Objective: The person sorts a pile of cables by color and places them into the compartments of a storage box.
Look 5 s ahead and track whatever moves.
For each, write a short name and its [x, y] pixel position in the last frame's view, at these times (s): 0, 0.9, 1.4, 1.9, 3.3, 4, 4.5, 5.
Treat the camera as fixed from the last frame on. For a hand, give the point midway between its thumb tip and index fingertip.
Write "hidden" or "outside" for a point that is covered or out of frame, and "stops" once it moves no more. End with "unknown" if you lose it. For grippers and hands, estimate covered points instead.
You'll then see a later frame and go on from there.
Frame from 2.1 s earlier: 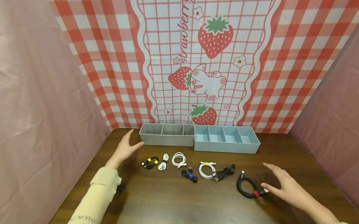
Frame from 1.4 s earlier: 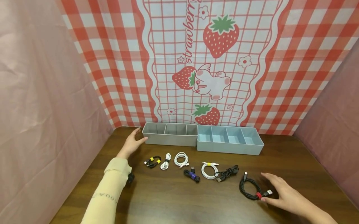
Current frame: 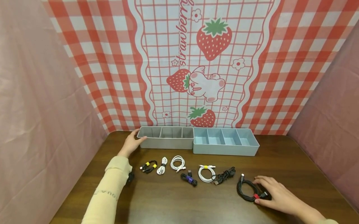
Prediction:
black coiled cable with red strap: [250, 189] [248, 187] [248, 187] [250, 187] [255, 170] [253, 155] [251, 146] [252, 137]
right hand: [255, 191] [258, 192] [260, 191] [262, 190] [268, 173] [266, 157] [263, 148] [263, 140]

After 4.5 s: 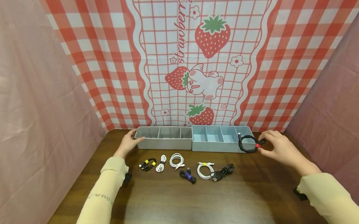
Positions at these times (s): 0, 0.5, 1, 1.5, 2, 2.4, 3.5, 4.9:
black coiled cable with red strap: [250, 143] [250, 134] [252, 131] [251, 132] [250, 134] [249, 135] [247, 137] [246, 137]
right hand: [261, 145] [261, 137] [262, 134] [260, 134] [259, 136] [257, 137] [252, 136] [254, 135]

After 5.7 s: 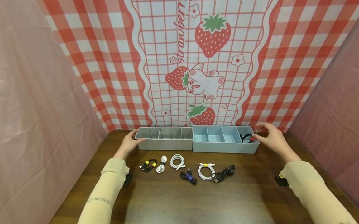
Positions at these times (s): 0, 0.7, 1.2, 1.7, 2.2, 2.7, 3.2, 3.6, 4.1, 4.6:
right hand: [257, 131] [252, 139] [247, 149] [240, 159] [234, 165] [233, 169] [234, 171] [234, 171] [233, 168] [235, 164]

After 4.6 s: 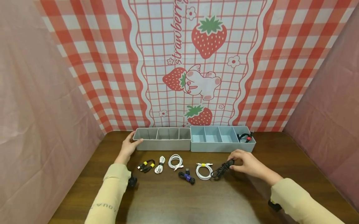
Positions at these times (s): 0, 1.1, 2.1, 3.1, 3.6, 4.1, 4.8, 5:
plain black bundled cable: [223, 168] [226, 158] [229, 138] [229, 128] [230, 127] [231, 128] [234, 131] [233, 131]
right hand: [232, 163] [234, 153] [239, 134] [239, 125] [239, 125] [239, 125] [241, 128] [241, 129]

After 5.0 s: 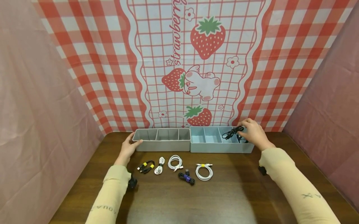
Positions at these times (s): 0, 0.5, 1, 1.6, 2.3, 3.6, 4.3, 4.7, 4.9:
right hand: [240, 129] [239, 132] [237, 133] [235, 132] [235, 131] [237, 123] [235, 120] [231, 121] [230, 122]

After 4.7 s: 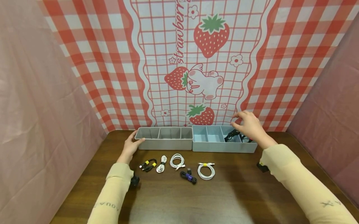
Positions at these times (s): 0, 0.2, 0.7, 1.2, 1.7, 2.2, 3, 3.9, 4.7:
right hand: [234, 121] [233, 121] [230, 122] [225, 128] [218, 136] [212, 145] [200, 159] [194, 172] [194, 178]

